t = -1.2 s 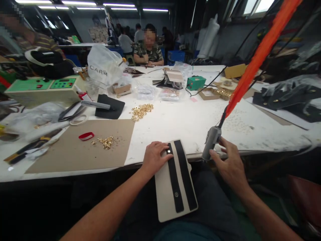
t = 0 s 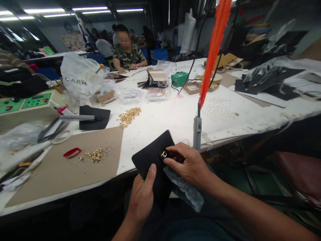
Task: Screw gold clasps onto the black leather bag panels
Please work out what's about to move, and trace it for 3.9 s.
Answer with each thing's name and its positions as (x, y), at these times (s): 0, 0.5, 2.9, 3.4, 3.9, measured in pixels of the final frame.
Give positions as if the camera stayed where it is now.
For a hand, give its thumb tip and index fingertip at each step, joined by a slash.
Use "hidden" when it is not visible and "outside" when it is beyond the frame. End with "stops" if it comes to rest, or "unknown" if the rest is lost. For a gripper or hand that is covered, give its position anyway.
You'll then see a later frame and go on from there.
black leather panel with striped beige back: (156, 167) (154, 168) hidden (315, 179) (269, 56)
right hand: (167, 159)/(167, 151) (165, 158)/(162, 157) unknown

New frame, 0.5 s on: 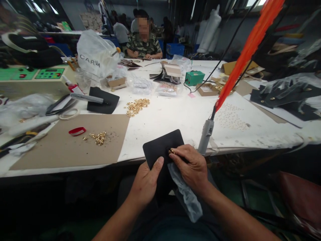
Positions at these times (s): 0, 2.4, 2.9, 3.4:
black leather panel with striped beige back: (165, 163) hidden outside (320, 63)

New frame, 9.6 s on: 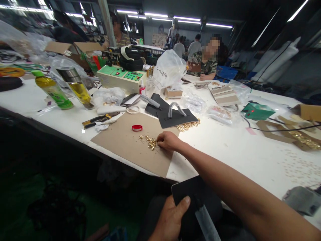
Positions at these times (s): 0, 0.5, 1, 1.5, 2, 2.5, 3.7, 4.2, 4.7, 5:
black leather panel with striped beige back: (198, 208) (203, 223) (198, 223) (226, 211) (254, 228) (281, 235) outside outside outside (240, 237)
small gold clasp: hidden hidden (200, 157) (258, 186) (272, 221) (294, 237) outside hidden hidden hidden
left hand: (189, 197)/(193, 193) (197, 213)/(201, 206) (193, 208)/(196, 200) (228, 197)/(215, 183) (262, 220)/(239, 198) outside/(265, 219) outside outside outside (235, 189)/(224, 175)
right hand: (160, 143)/(157, 143) (167, 146)/(166, 145) (203, 157)/(201, 152) (269, 188)/(253, 181) (277, 227)/(271, 221) outside outside unknown

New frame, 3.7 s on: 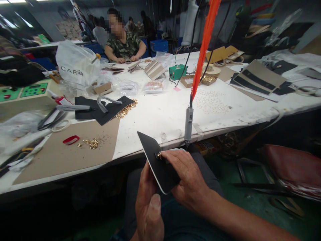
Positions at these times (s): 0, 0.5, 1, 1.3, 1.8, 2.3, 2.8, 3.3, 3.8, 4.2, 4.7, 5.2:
black leather panel with striped beige back: (160, 164) (158, 193) (158, 173) (160, 165) (155, 164) (158, 152) (159, 151) (157, 155) (157, 158) (158, 162) stops
small gold clasp: (160, 155) (161, 186) hidden hidden hidden hidden hidden hidden hidden hidden hidden hidden
left hand: (155, 188)/(151, 161) (150, 184)/(138, 174) (152, 164)/(148, 163) (150, 140)/(147, 136) (150, 137)/(148, 128) (154, 136)/(152, 134) (154, 137)/(152, 133) (154, 137)/(152, 134) (153, 137)/(152, 134) (153, 140)/(151, 135) stops
right hand: (168, 175)/(160, 156) (172, 201)/(159, 186) (160, 162)/(159, 163) (155, 140)/(157, 142) (154, 137)/(157, 136) (201, 120)/(199, 120) (208, 112)/(206, 113) (208, 111)/(208, 113) (208, 110)/(208, 113) (191, 120)/(193, 121) (152, 137)/(152, 139) (152, 137)/(154, 138)

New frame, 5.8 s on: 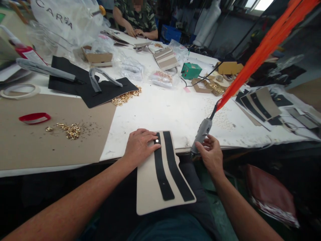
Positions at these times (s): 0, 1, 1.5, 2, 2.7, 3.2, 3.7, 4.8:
grey electric screwdriver: (202, 135) (176, 115) (174, 116) (172, 117) (202, 143) (211, 143) stops
black leather panel with striped beige back: (162, 173) (163, 180) (164, 180) (165, 181) (162, 172) (158, 175) (136, 203) (144, 185)
left hand: (159, 145)/(158, 139) (159, 147)/(158, 140) (159, 146)/(158, 139) (158, 145)/(158, 140) (159, 148)/(158, 141) (157, 151)/(157, 145) (90, 208)/(118, 174) (131, 186)/(145, 180)
right hand: (197, 143)/(204, 139) (154, 120)/(160, 125) unknown

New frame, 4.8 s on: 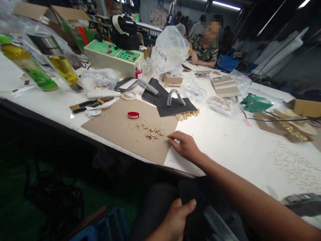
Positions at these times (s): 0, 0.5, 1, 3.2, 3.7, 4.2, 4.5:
black leather panel with striped beige back: (206, 208) (215, 217) (215, 203) outside outside outside (233, 220)
small gold clasp: (162, 134) (163, 132) (244, 190) outside outside hidden hidden
left hand: (196, 201)/(201, 201) (206, 209)/(207, 203) (215, 202)/(208, 191) unknown
right hand: (170, 140)/(167, 139) (164, 134)/(162, 135) (239, 189)/(234, 186) outside outside (262, 229)/(257, 236) (231, 179)/(232, 184)

